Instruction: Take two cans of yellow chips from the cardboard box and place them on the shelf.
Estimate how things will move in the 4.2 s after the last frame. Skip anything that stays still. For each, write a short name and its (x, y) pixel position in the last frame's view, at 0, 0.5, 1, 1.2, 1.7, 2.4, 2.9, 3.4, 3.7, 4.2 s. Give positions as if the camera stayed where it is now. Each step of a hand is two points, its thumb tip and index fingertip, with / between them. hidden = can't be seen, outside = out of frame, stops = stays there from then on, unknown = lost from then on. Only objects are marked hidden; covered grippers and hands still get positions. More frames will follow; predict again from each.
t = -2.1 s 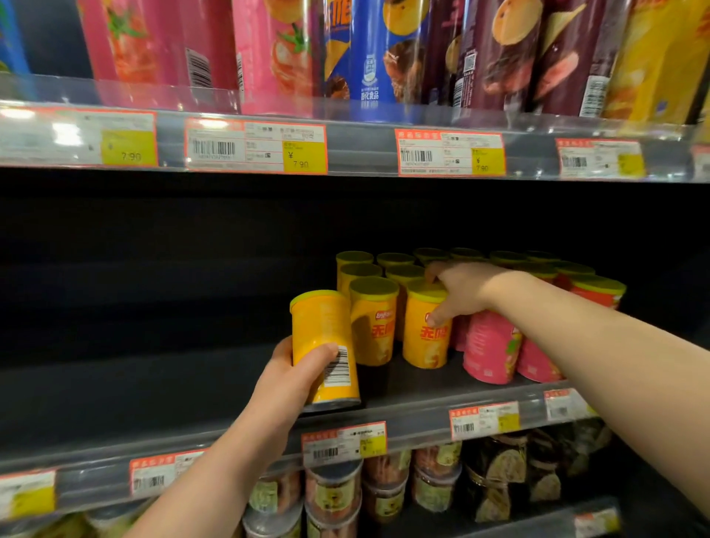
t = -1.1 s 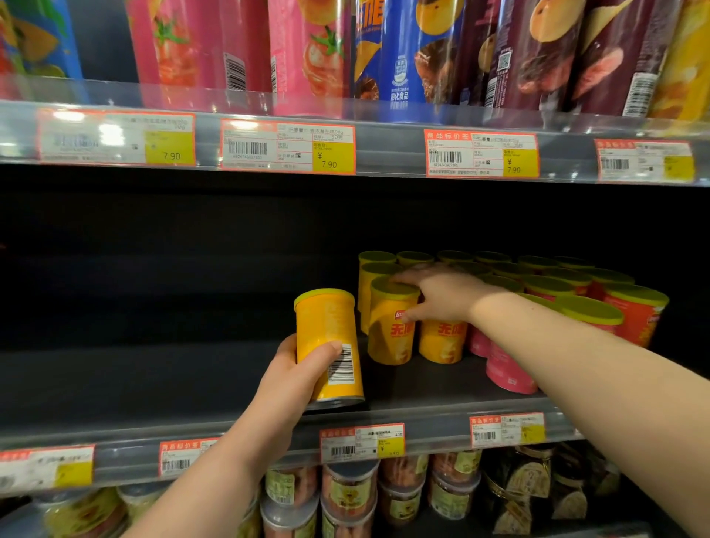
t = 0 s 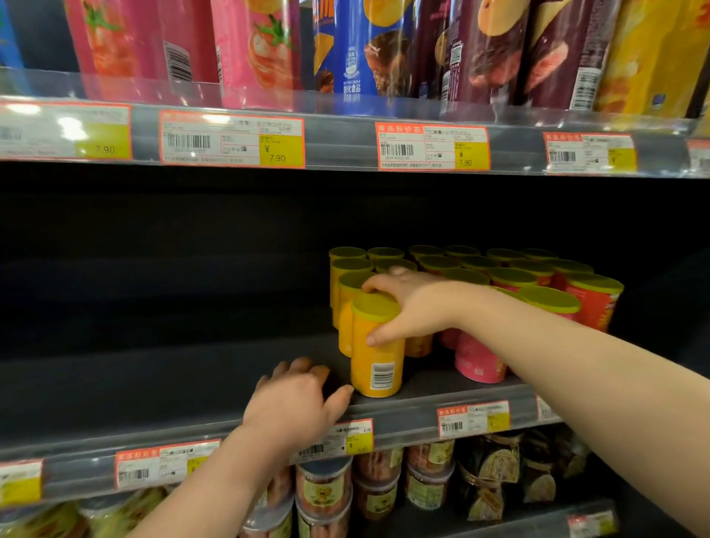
left hand: (349, 383)/(331, 370) (347, 382)/(330, 373) (346, 382)/(332, 374) (345, 382)/(331, 374) (347, 382)/(330, 374) (332, 397)/(315, 376) outside unknown
right hand: (363, 335)/(356, 279) (366, 331)/(358, 282) (375, 334)/(343, 283) (373, 338)/(350, 288) (367, 327)/(367, 283) (340, 341)/(329, 293) outside unknown

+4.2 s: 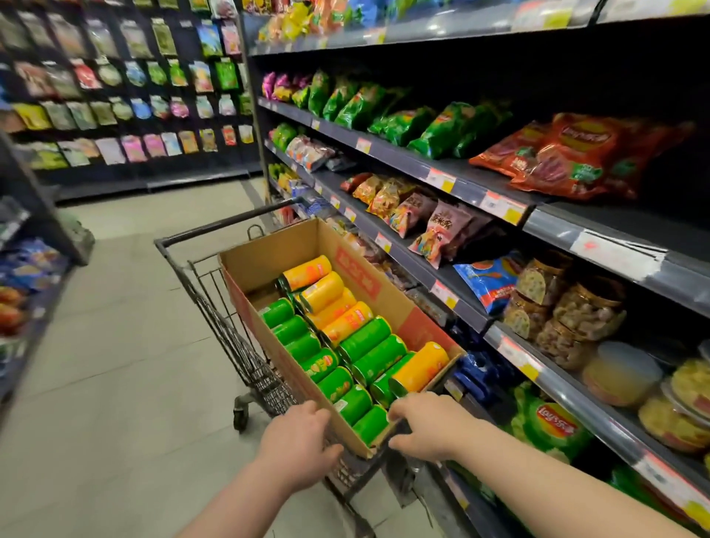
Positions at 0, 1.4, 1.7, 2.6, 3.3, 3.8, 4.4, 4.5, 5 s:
tall yellow Lay's chip can: (305, 273) (305, 273) (308, 270) (312, 279) (388, 321) (510, 448) outside outside outside
short yellow chip can: (321, 292) (321, 292) (321, 291) (340, 301) (404, 338) (551, 515) outside outside hidden
left hand: (343, 440)/(333, 416) (316, 298)/(316, 289) (308, 283)/(308, 270) (317, 279)/(306, 278) (387, 320)/(385, 317) (509, 462)/(507, 450) outside outside outside
right hand: (389, 434)/(387, 408) (332, 311)/(340, 310) (315, 301)/(337, 303) (330, 297)/(348, 307) (394, 331)/(419, 345) (536, 496)/(579, 527) outside outside unknown

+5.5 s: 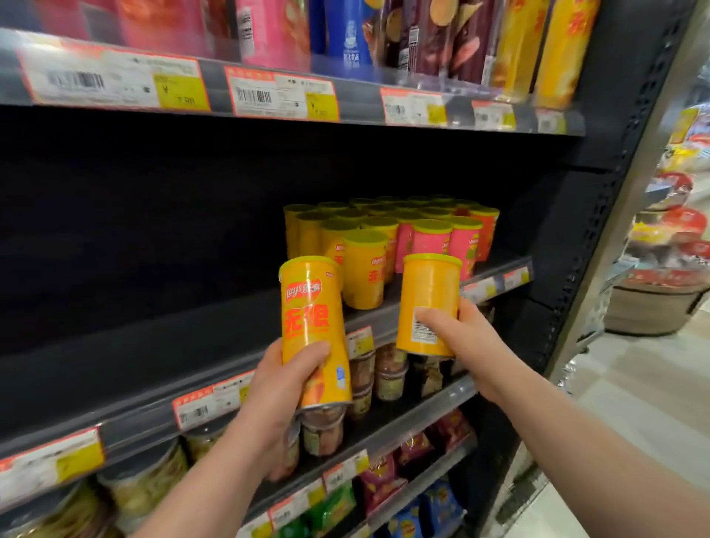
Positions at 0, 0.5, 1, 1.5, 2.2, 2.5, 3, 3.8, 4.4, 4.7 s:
tall yellow Lay's chip can: (314, 333) (324, 278) (328, 280) (328, 278) (331, 278) (335, 277) (318, 261) (234, 247) (224, 240) (223, 239)
short yellow chip can: (428, 305) (407, 255) (404, 266) (402, 267) (401, 266) (401, 266) (399, 260) stops
left hand: (327, 341)/(318, 333) (334, 294)/(308, 290) (333, 297)/(308, 294) (333, 294)/(306, 294) (335, 295)/(309, 294) (352, 295)/(310, 294) (328, 273)/(279, 264) (243, 333)/(219, 316) (242, 331)/(216, 320) (240, 331)/(215, 323)
right hand: (412, 308)/(425, 297) (397, 265)/(419, 240) (398, 260)/(430, 216) (394, 249)/(394, 218) (398, 250)/(397, 220) (401, 253)/(397, 223) (326, 232)/(316, 216) (217, 251)/(237, 222) (213, 267)/(229, 238) (213, 266)/(228, 239)

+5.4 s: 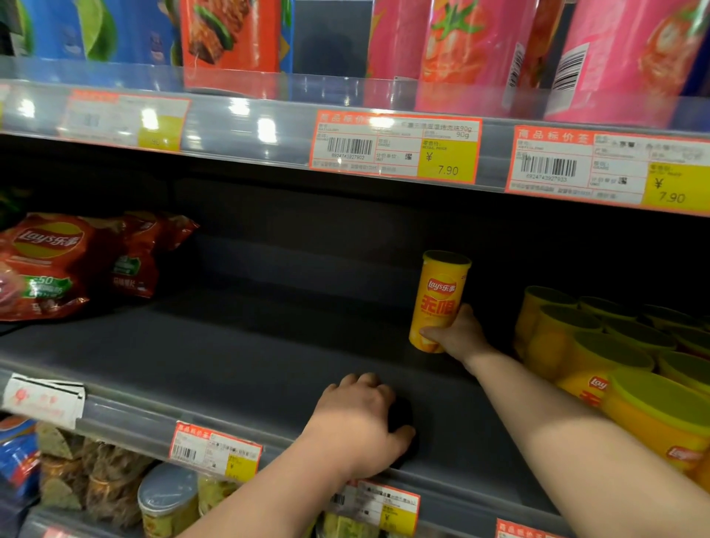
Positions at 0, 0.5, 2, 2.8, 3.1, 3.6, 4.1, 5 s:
tall yellow Lay's chip can: (438, 302) (438, 302) (419, 316) stops
left hand: (413, 423)/(393, 391) (413, 422)/(395, 390) outside unknown
right hand: (418, 332)/(447, 307) (424, 342)/(444, 322) outside unknown

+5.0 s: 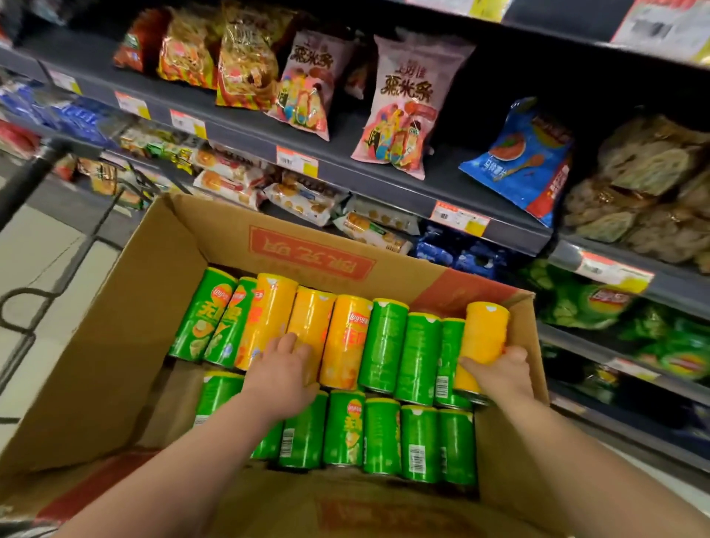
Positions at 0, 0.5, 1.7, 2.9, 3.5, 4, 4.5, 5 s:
tall yellow Lay's chip can: (480, 349) (466, 363) (512, 385) hidden hidden hidden hidden outside
tall yellow Lay's chip can: (265, 322) (271, 320) (419, 348) outside hidden hidden hidden outside
left hand: (320, 376)/(311, 343) (294, 336)/(258, 290) (446, 361)/(408, 321) outside unknown
right hand: (459, 359)/(501, 356) (439, 380)/(484, 368) (479, 412)/(525, 371) outside unknown

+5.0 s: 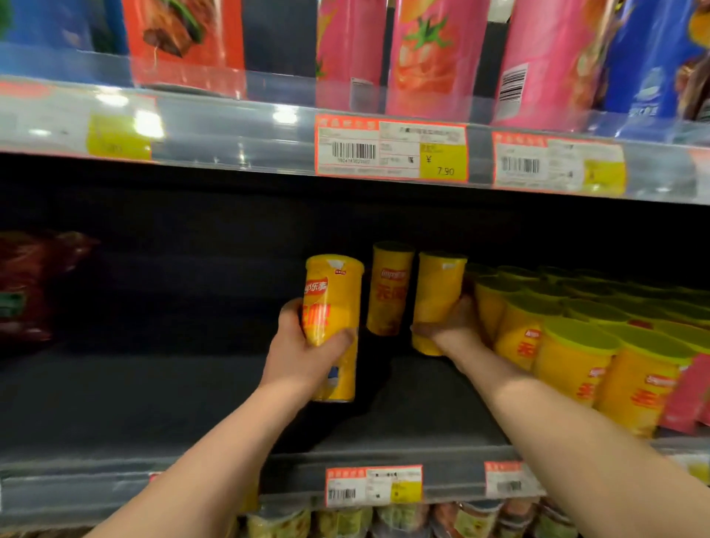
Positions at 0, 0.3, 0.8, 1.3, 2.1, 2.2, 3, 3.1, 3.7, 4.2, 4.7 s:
tall yellow Lay's chip can: (437, 303) (431, 296) (432, 291) (434, 289) stops
tall yellow Lay's chip can: (332, 327) (335, 323) (338, 324) (363, 323) (406, 310) (406, 310) (449, 308) (449, 308) (451, 308) (444, 314) (444, 314)
left hand: (350, 324)/(311, 291) (351, 323)/(318, 293) (354, 324)/(320, 294) (386, 331)/(354, 292) (386, 399)/(363, 358) (386, 399)/(363, 358) (387, 398)/(365, 357) (388, 398)/(364, 358) (386, 402)/(364, 367) (369, 453)/(355, 413) outside
right hand: (405, 326)/(456, 292) (413, 320)/(452, 289) (413, 317)/(449, 290) (418, 314)/(464, 294) (384, 330)/(416, 294) (380, 337)/(420, 299) (427, 331)/(464, 305) (424, 330)/(464, 304) (432, 347)/(447, 333) (367, 426)/(383, 393) outside

